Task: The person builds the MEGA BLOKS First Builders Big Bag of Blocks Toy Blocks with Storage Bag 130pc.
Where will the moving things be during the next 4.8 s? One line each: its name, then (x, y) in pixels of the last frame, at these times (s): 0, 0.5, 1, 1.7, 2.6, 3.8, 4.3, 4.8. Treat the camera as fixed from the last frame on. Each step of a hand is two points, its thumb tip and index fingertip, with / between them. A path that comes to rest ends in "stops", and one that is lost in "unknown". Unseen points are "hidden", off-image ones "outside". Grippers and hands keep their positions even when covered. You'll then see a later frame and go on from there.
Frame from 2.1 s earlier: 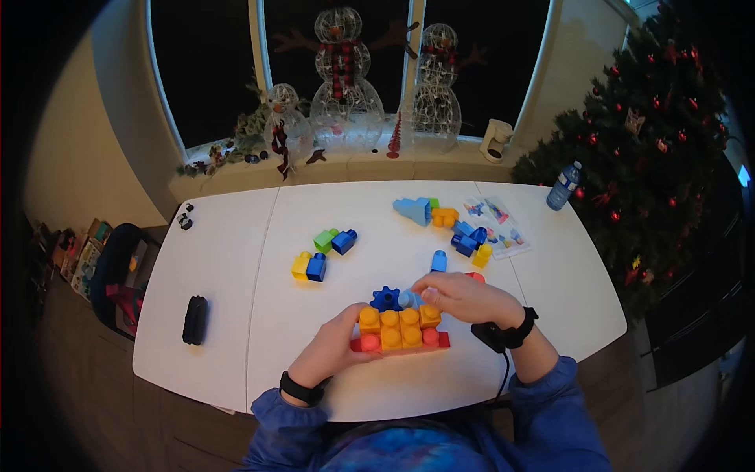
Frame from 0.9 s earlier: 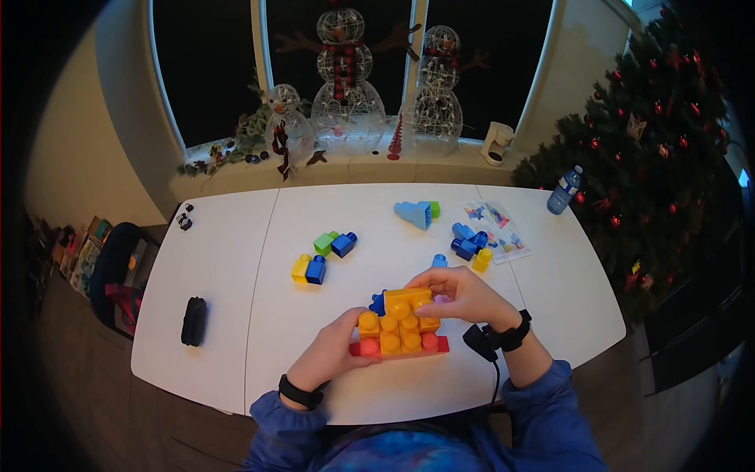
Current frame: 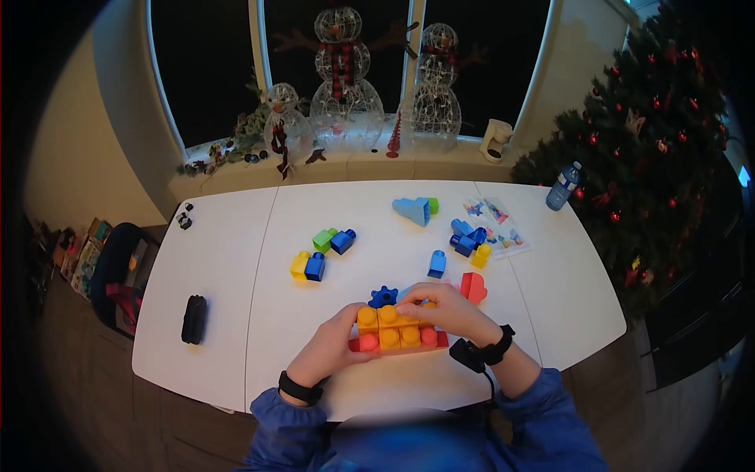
light blue block with axle peg: (403, 295) (403, 295) (403, 295) (406, 283) (371, 328) (380, 324) stops
coral block with axle peg: (473, 288) (473, 288) (473, 288) (473, 288) (473, 288) (475, 288) (436, 319) (415, 316)
left hand: (378, 353)/(368, 310) (376, 346)/(366, 301) (376, 345)/(366, 301) (376, 347)/(366, 301) (377, 331)/(367, 308) (383, 337)/(378, 293) stops
right hand: (400, 311)/(401, 308) (431, 256)/(431, 242) (435, 282)/(423, 260) (418, 290)/(404, 270) (417, 320)/(407, 286) (467, 310)/(471, 272) (430, 330)/(444, 310) (408, 331)/(420, 310)

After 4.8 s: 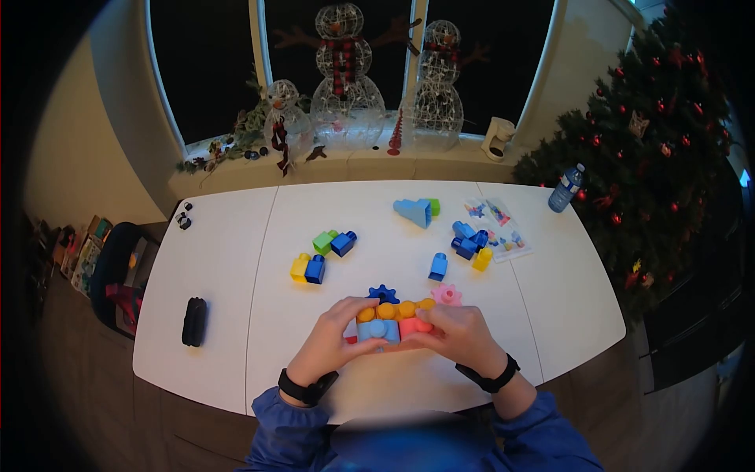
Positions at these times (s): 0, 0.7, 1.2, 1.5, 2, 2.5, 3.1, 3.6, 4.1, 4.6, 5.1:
yellow single-stud block: (300, 267) (300, 267) (300, 267) (299, 270) (343, 296) (364, 309) stops
dark blue single-stud block: (465, 248) (465, 248) (465, 248) (465, 248) (465, 248) (465, 248) (465, 248) (460, 248) (399, 292) (387, 310) (387, 310)
left hand: (382, 342)/(377, 300) (382, 343)/(376, 302) (304, 275)/(301, 248) (301, 281)/(303, 260) (347, 310)/(342, 280) (362, 324)/(370, 297) (383, 347)/(366, 288) (382, 349)/(366, 301) stops
right hand: (408, 338)/(420, 317) (420, 336)/(417, 317) (419, 336)/(417, 317) (419, 335)/(418, 317) (419, 337)/(417, 317) (418, 337)/(416, 317) (445, 287)/(444, 275) (461, 253)/(463, 242) (406, 300)/(403, 274) (412, 299)/(405, 284) (473, 244)/(478, 230)

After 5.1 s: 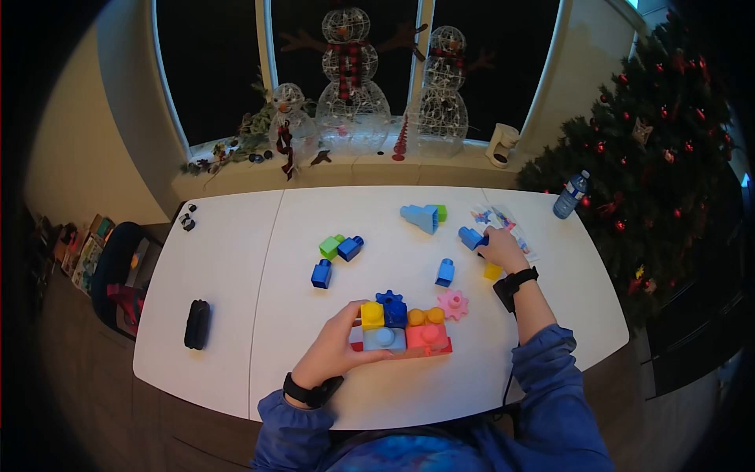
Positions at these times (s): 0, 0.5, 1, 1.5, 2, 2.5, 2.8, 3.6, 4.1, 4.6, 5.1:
dark blue single-stud block: (484, 245) (453, 265) (416, 313) stops
yellow single-stud block: (492, 271) (492, 271) (492, 271) (493, 267) (457, 286) (441, 309) stops
green single-stud block: (330, 245) (330, 245) (330, 245) (330, 245) (330, 245) (330, 245) (333, 246) (347, 252) (372, 307) stops
dark blue single-stud block: (322, 274) (322, 274) (322, 274) (322, 274) (322, 274) (322, 274) (322, 274) (322, 274) (322, 274) (322, 274) (330, 251)
left hand: (391, 355)/(376, 306) (391, 355)/(374, 306) (390, 355)/(375, 306) (390, 355)/(374, 306) (391, 356)/(376, 307) (390, 359)/(377, 307) (340, 256)/(333, 239) (340, 270)/(338, 236) (360, 325)/(367, 290) (341, 279)/(332, 256) (330, 259)/(321, 243)
right hand: (479, 250)/(485, 236) (459, 277)/(460, 248) (428, 320)/(420, 307) (492, 271)/(493, 249) (461, 299)/(467, 271) (441, 323)/(440, 301) stops

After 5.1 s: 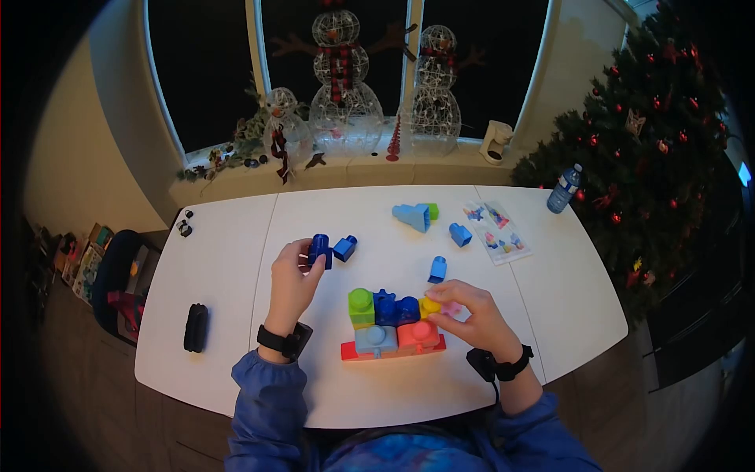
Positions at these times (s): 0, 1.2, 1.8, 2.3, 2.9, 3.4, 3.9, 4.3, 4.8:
dark blue single-stud block: (320, 251) (389, 311) stops
dark blue single-stud block: (344, 248) (344, 248) (361, 232) (414, 261) (412, 302) stops
green single-stud block: (433, 211) (433, 211) (433, 211) (433, 211) (433, 211) (433, 211) (432, 214) (435, 213) (442, 282)
left hand: (322, 260)/(313, 244) (344, 267)/(330, 245) (354, 247)/(349, 231) (388, 298)/(381, 252) (382, 322)/(375, 291) (386, 332)/(369, 287) (381, 330)/(371, 301) stops
right hand: (430, 317)/(428, 294) (420, 312)/(418, 279) (441, 293)/(442, 264) (415, 280)/(415, 234) (413, 317)/(405, 277) (444, 263)/(441, 246) (434, 218)/(428, 199) (442, 218)/(436, 202) (444, 297)/(441, 260)

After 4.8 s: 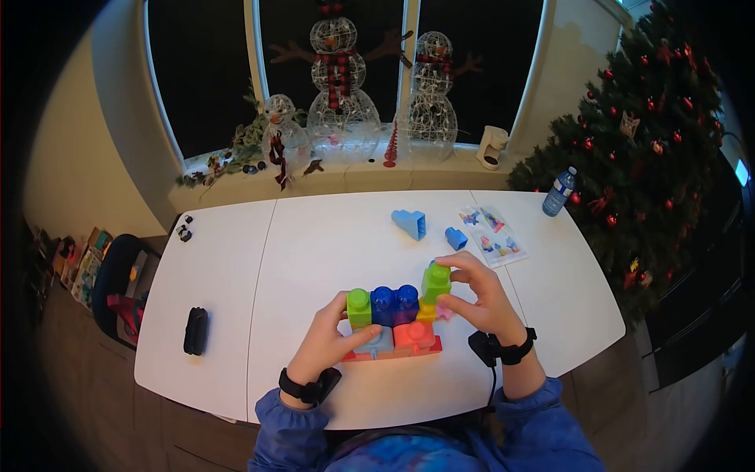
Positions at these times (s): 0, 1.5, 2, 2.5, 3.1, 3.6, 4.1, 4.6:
green single-stud block: (436, 283) (428, 303) stops
medium blue single-stud block: hidden (402, 269) (384, 292) (380, 300) stops
medium blue single-stud block: (455, 238) (455, 238) (455, 238) (454, 235) (420, 268) (407, 290) (407, 299) (407, 299)
wide light blue rounded block: (414, 224) (414, 224) (414, 224) (414, 224) (414, 224) (414, 224) (409, 225) (437, 247)
light blue single-stud block: (400, 218) (400, 218) (400, 218) (400, 218) (400, 218) (400, 218) (398, 216) (423, 244)
right hand: (438, 298)/(436, 262) (406, 282)/(402, 235) (390, 305)/(378, 269) (450, 237)/(459, 224) (428, 280)/(428, 240) (419, 295)/(409, 259) (401, 225)/(411, 212) (440, 252)/(434, 235)

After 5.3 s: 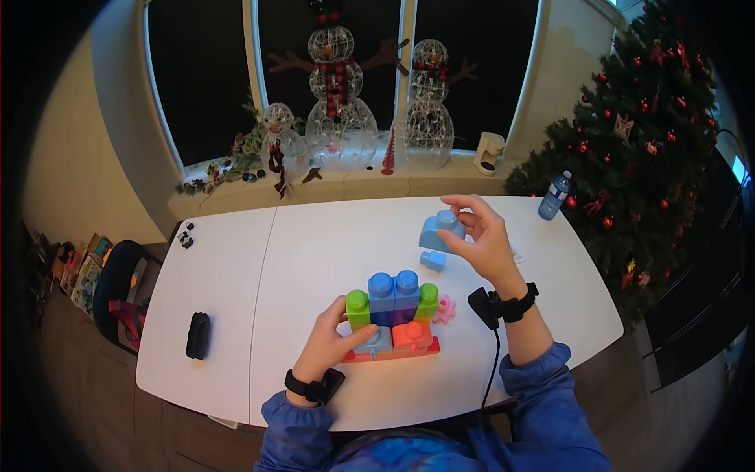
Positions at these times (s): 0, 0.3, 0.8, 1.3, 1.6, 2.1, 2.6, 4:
wide light blue rounded block: (440, 234) (392, 276) stops
light blue single-stud block: (433, 261) (431, 260) (429, 259) (427, 259) (417, 212) (396, 248) stops
left hand: (376, 328)/(366, 302) (376, 328)/(366, 302) (376, 327)/(367, 302) (376, 328)/(366, 303) (376, 328)/(367, 303) (376, 328)/(366, 302) (375, 342)/(359, 297) (361, 306)/(361, 295)
right hand: (441, 236)/(440, 206) (403, 281)/(392, 247) (405, 280)/(391, 240) (427, 267)/(422, 247) (418, 220)/(426, 186) (400, 268)/(396, 234) (406, 293)/(403, 244) (421, 306)/(418, 278)

